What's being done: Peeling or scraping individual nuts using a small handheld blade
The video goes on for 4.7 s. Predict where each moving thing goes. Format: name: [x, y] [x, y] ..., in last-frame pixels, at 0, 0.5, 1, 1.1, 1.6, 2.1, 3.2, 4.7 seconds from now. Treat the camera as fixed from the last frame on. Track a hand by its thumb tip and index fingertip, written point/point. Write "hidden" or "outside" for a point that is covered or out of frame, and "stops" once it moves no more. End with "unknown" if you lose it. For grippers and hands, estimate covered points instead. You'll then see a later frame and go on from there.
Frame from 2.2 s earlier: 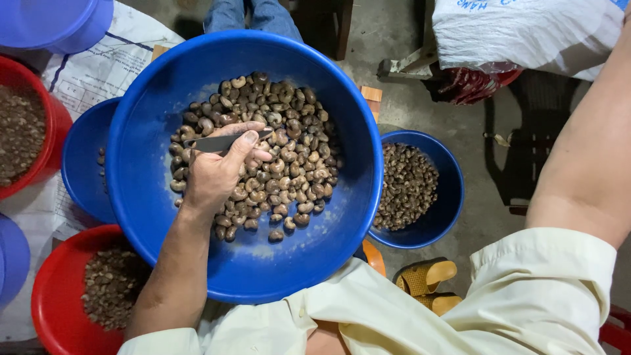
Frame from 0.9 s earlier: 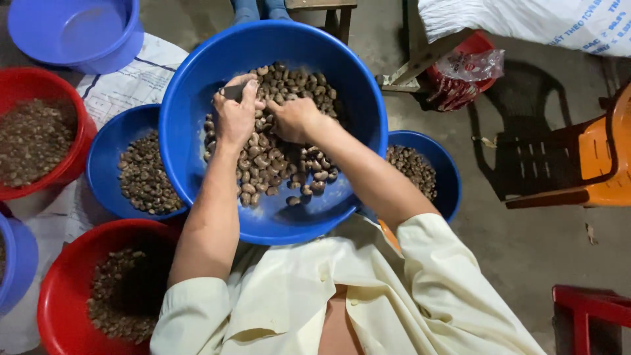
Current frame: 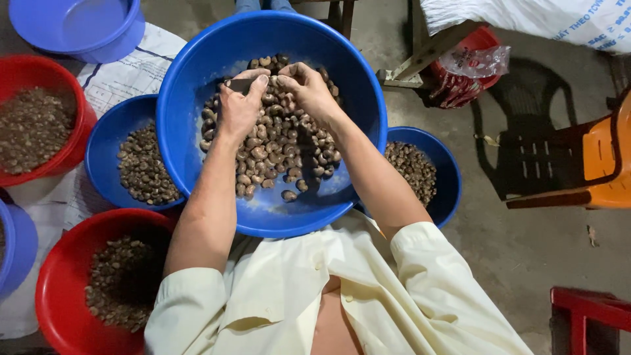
left hand: [263, 77]/[269, 73] [262, 74]/[267, 71] [263, 75]/[268, 72] [263, 76]/[268, 73] [270, 81]/[273, 76] [275, 82]/[275, 77] [276, 86]/[276, 79] [274, 89]/[275, 82]
right hand: [278, 77]/[281, 78] [275, 80]/[274, 71] [271, 84]/[273, 77] [271, 84]/[273, 77] [271, 93]/[273, 74] [277, 96]/[276, 78] stops

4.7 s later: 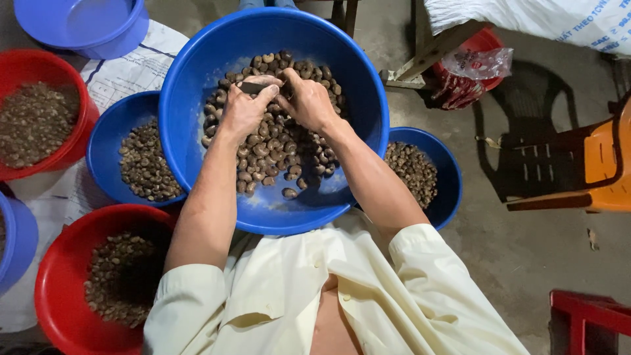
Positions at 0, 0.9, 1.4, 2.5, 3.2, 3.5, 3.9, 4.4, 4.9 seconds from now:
small dark blade: [251, 88] [242, 84] [245, 85] [238, 82] stops
brown nut: [282, 88] [276, 81] [278, 83] [274, 76] [276, 75] [276, 74] [275, 76] stops
left hand: [277, 86]/[277, 80] [272, 79]/[276, 75] [272, 81]/[278, 76] [267, 74]/[271, 69] [269, 74]/[274, 70] [268, 74]/[272, 69] [265, 74]/[268, 67] [268, 76]/[272, 71] [268, 76]/[272, 71]
right hand: [279, 97]/[282, 81] [276, 90]/[281, 78] [276, 92]/[281, 79] [276, 81]/[278, 83] [277, 76]/[270, 68] [275, 78]/[269, 68] [271, 83]/[269, 70] [275, 84]/[275, 75] [275, 84]/[277, 76]

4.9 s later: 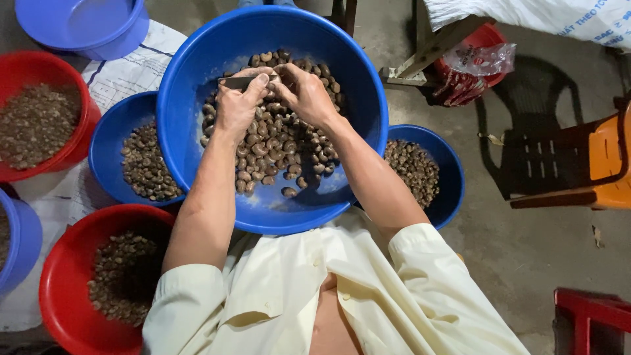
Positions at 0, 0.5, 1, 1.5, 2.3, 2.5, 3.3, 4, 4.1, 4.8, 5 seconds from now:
left hand: [266, 76]/[271, 70] [266, 76]/[271, 71] [265, 74]/[270, 70] [261, 70]/[265, 65] [262, 73]/[268, 71] [266, 76]/[271, 73] [248, 69]/[251, 64] [251, 70]/[253, 64] [255, 71]/[258, 66] [264, 72]/[268, 68] [266, 72]/[270, 68]
right hand: [273, 84]/[276, 76] [274, 83]/[276, 78] [275, 83]/[279, 80] [276, 79]/[279, 79] [402, 68]/[398, 62] [402, 121]/[401, 123] [295, 90]/[295, 71] [272, 106]/[278, 96] [273, 92]/[280, 85] [270, 77]/[269, 71] [271, 76]/[267, 70]

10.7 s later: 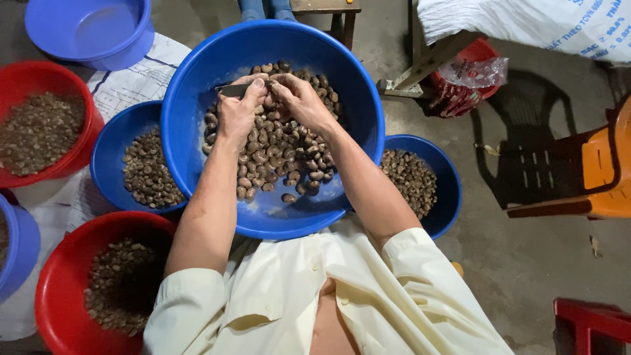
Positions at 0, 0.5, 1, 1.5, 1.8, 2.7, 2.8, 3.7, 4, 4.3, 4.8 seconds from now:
small dark blade: [235, 90] [233, 89] [237, 88] [235, 87] [222, 87] [229, 87] [229, 88] [241, 91] stops
left hand: [268, 78]/[269, 73] [254, 79]/[259, 77] [261, 81]/[265, 76] [259, 80]/[262, 76] [242, 75]/[246, 70] [248, 78]/[252, 73] [249, 79]/[252, 74] [266, 81]/[269, 78] stops
right hand: [273, 84]/[268, 79] [311, 61]/[311, 49] [401, 137]/[407, 136] [391, 84]/[390, 71] [286, 100]/[287, 82] [286, 113]/[288, 100] [287, 114]/[290, 103] [274, 89]/[278, 88] [273, 85]/[276, 82] stops

